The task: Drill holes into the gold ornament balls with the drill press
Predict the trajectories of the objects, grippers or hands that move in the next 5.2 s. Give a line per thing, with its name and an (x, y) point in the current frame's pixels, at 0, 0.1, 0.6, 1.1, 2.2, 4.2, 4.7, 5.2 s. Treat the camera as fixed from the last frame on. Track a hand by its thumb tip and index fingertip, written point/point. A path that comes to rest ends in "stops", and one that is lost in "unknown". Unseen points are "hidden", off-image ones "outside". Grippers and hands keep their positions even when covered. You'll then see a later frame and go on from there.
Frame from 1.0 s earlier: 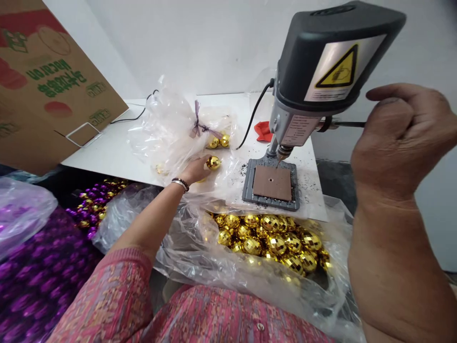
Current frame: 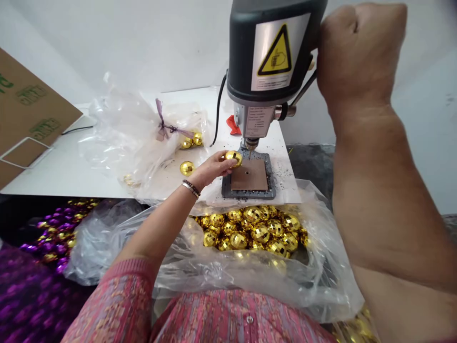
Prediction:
gold ornament ball: (233, 158) (237, 159) (245, 165) (249, 166) (250, 167) hidden hidden hidden
gold ornament ball: (187, 169) (187, 169) (187, 169) (187, 169) (187, 169) (246, 165) stops
drill press lever with red knob: (304, 89) (304, 86) (301, 88) (306, 93) (299, 129) hidden (306, 110) (299, 126)
left hand: (238, 160)/(236, 158) (241, 162)/(239, 158) (247, 171)/(245, 163) (254, 175)/(252, 166) (255, 175)/(252, 169) (250, 174)/(246, 160) (253, 177)/(250, 160) (254, 177)/(252, 163)
right hand: (338, 19)/(315, 49) (333, 17)/(316, 46) (334, 4)/(328, 30) (348, 29)/(303, 53) (323, 130)/(302, 113) unknown

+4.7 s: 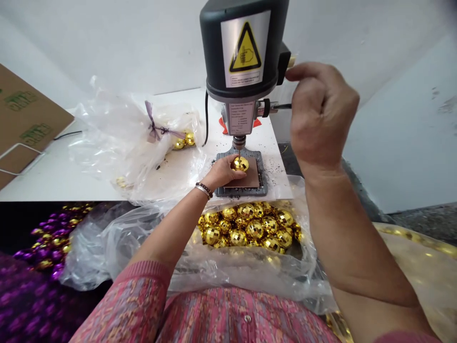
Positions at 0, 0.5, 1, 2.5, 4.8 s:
drill press lever with red knob: (285, 106) (280, 121) (285, 110) hidden (287, 98)
clear plastic bag with purple ribbon: (130, 141) (130, 141) (130, 141) (148, 139) (142, 123)
left hand: (245, 175)/(241, 158) (245, 175)/(244, 161) (245, 175)/(244, 164) (107, 98)/(106, 96) (208, 182)/(208, 179)
right hand: (307, 80)/(283, 72) (296, 126)/(279, 107) (310, 94)/(284, 86) unknown

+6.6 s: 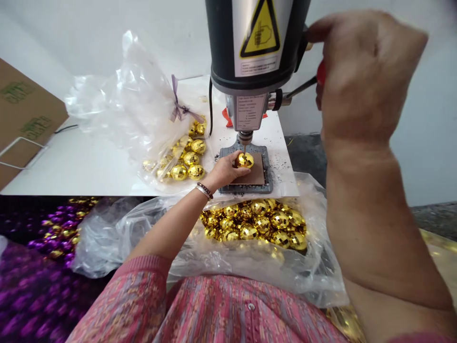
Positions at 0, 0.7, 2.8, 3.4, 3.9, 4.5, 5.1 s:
gold ornament ball: (196, 171) (196, 171) (203, 171) (231, 162) (235, 161) (236, 161) (245, 158)
drill press lever with red knob: (305, 86) (290, 116) (305, 83) (303, 70) (301, 59) stops
left hand: (249, 171)/(246, 156) (250, 172)/(248, 157) (205, 172)/(209, 157) (237, 167)/(231, 159) (235, 161)/(236, 157) (238, 165)/(236, 156) (249, 166)/(247, 155)
right hand: (337, 21)/(294, 44) (311, 125)/(296, 97) (326, 9)/(290, 42) unknown

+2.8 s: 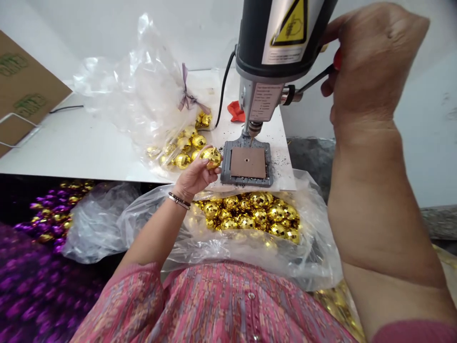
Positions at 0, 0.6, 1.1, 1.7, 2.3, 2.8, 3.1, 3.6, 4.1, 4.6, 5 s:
gold ornament ball: (211, 157) (236, 153) (239, 152) (240, 152) (249, 150) (248, 153) (249, 152) (249, 152) (249, 152) (248, 153) (247, 158)
drill press lever with red knob: (316, 79) (316, 67) (316, 56) (316, 56) (316, 56) (316, 56) (315, 56) (307, 86) (302, 104) (294, 111) (311, 75)
left hand: (212, 158)/(215, 146) (241, 159)/(235, 151) (240, 152)/(240, 149) (242, 156)/(239, 148) (252, 159)/(250, 148) (253, 162)/(250, 153) (253, 162)/(250, 154) (253, 161)/(250, 153) (253, 161)/(251, 153) (252, 161)/(250, 154) (251, 171)/(251, 154)

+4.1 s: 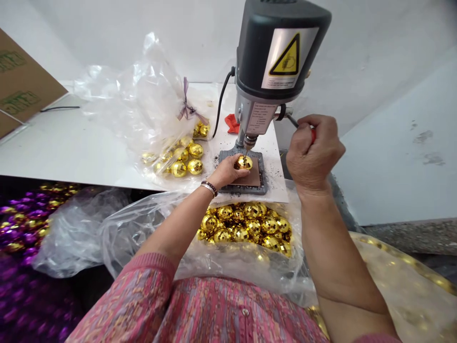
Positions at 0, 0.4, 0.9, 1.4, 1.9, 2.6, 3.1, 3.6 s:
gold ornament ball: (195, 167) (195, 167) (195, 167) (196, 167) (235, 161) (241, 162) stops
drill press lever with red knob: (295, 123) (287, 129) (302, 99) (301, 99) (302, 97) (302, 102) (302, 105) (296, 125)
left hand: (248, 172)/(246, 164) (248, 172)/(245, 165) (247, 181)/(246, 165) (197, 163)/(196, 164) (241, 164)/(241, 163) (245, 170)/(242, 155) (246, 174)/(245, 156) (247, 174)/(245, 157)
right hand: (301, 125)/(294, 122) (295, 142)/(287, 132) (342, 49)/(309, 66) (353, 38)/(328, 63) (346, 33)/(317, 64) unknown

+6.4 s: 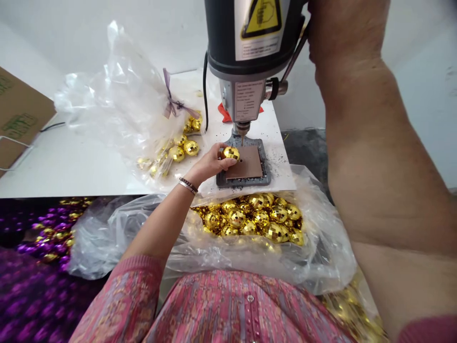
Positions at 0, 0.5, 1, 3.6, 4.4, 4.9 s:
gold ornament ball: (230, 154) (241, 153) (243, 154) hidden hidden hidden
gold ornament ball: (191, 149) (191, 149) (191, 149) (193, 147) (231, 150) (239, 153)
drill press lever with red knob: hidden hidden (300, 73) (299, 82) (299, 73) hidden
left hand: (235, 161)/(230, 149) (244, 163)/(242, 151) (246, 164)/(245, 151) (199, 148)/(192, 146) (238, 153)/(233, 149) (244, 162)/(241, 148)

